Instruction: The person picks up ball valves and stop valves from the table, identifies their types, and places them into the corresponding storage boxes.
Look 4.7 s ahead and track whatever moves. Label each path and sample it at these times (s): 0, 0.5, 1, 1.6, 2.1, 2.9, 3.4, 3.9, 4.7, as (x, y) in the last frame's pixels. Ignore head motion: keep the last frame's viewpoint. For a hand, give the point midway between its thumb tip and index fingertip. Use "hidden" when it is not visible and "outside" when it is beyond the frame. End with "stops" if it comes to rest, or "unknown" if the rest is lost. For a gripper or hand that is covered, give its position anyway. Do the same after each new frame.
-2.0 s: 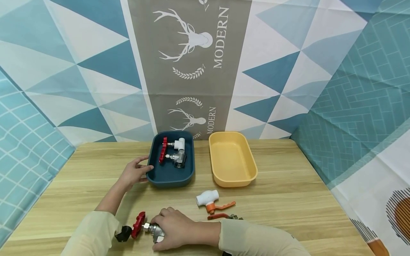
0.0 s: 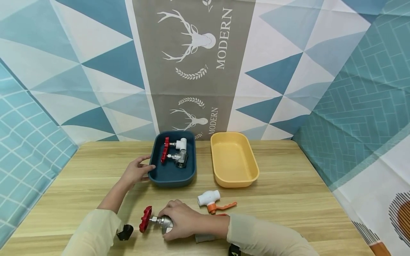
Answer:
large steel stop valve with red handwheel: (159, 221) (163, 216) (165, 215) (168, 209) (170, 205) (170, 199) (170, 196) (171, 192) (172, 187)
right hand: (155, 230) (160, 225) (162, 225) (165, 217) (168, 212) (168, 207) (168, 204) (169, 199) (171, 194)

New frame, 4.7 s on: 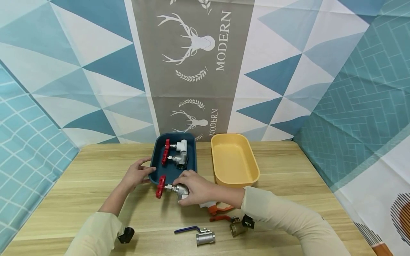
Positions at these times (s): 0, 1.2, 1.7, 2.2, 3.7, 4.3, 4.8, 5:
large steel stop valve with red handwheel: (173, 188) (175, 183) (175, 181) (175, 178) (175, 171) (174, 169) stops
right hand: (171, 195) (173, 189) (174, 187) (173, 184) (173, 177) (172, 175) stops

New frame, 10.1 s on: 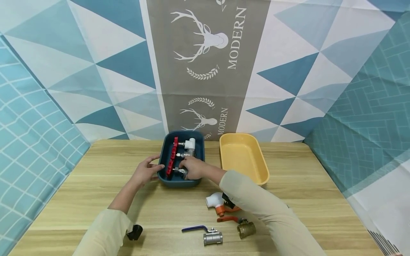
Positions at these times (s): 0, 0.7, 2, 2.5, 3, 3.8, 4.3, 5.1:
left hand: (157, 161) (157, 161) (151, 158) (150, 158) (156, 162) (174, 171) (186, 184) (205, 210)
right hand: (178, 175) (175, 175) (184, 158) (198, 153) (209, 155) (237, 151) (251, 149) (258, 152)

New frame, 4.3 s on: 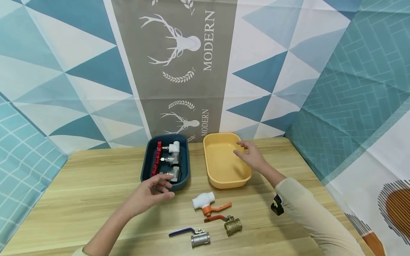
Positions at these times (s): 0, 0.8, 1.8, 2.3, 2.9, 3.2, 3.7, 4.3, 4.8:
silver ball valve with blue lever: (200, 238) (200, 238) (200, 238) (200, 236) (200, 236) (200, 237) (200, 238) (199, 228) (196, 215)
left hand: (169, 188) (189, 213) (198, 233) (199, 239) (198, 243) (197, 244) (195, 243) (195, 233) (193, 219)
right hand: (232, 148) (240, 150) stops

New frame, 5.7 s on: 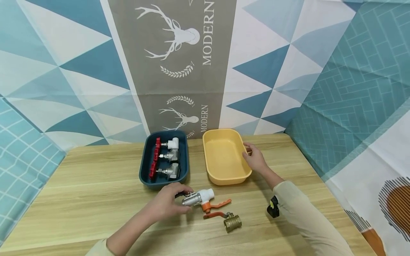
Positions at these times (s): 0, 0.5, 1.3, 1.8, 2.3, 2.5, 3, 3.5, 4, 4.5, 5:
silver ball valve with blue lever: (192, 199) (194, 190) (199, 179) (201, 170) (205, 162) (206, 159) (208, 152) (211, 148) (214, 145) (216, 144) (218, 142)
left hand: (188, 203) (191, 194) (196, 182) (198, 174) (202, 165) (203, 161) (204, 155) (207, 150) (210, 147) (212, 146) (214, 144)

